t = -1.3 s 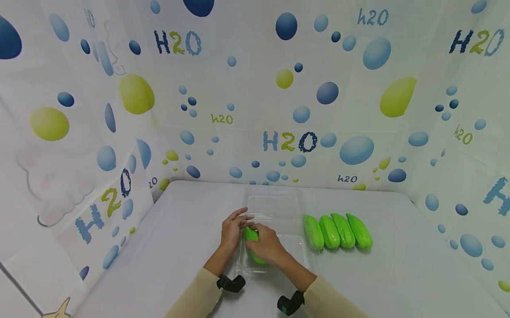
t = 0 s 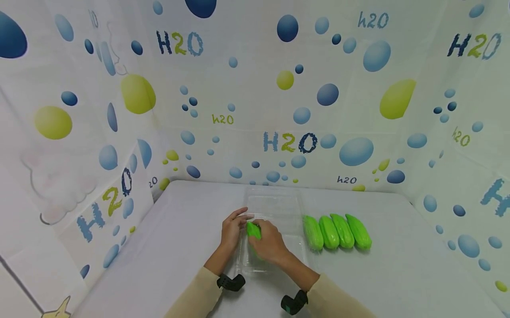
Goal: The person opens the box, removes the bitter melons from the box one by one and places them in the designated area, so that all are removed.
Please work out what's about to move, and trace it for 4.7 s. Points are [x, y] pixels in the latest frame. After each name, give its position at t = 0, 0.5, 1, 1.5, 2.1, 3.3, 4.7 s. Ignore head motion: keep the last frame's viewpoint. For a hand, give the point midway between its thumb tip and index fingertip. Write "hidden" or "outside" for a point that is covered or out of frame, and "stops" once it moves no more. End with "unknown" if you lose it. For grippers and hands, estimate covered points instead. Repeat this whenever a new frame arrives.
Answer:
green bitter melon: [257, 239] [268, 232] [272, 227] [280, 223] [289, 219] [306, 216] [334, 213]
right hand: [246, 230] [254, 223] [259, 220] [267, 215] [277, 211] [292, 208] [321, 204]

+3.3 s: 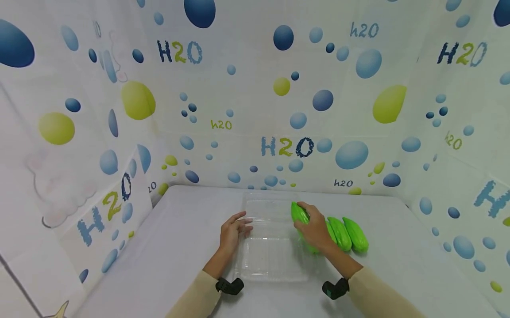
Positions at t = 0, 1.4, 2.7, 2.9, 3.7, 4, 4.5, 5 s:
green bitter melon: [304, 219] [331, 216] [353, 216] [356, 217] [369, 217] [369, 220] [369, 225] [370, 231]
right hand: [290, 211] [318, 207] [342, 204] [346, 205] [358, 206] [358, 210] [358, 215] [359, 219]

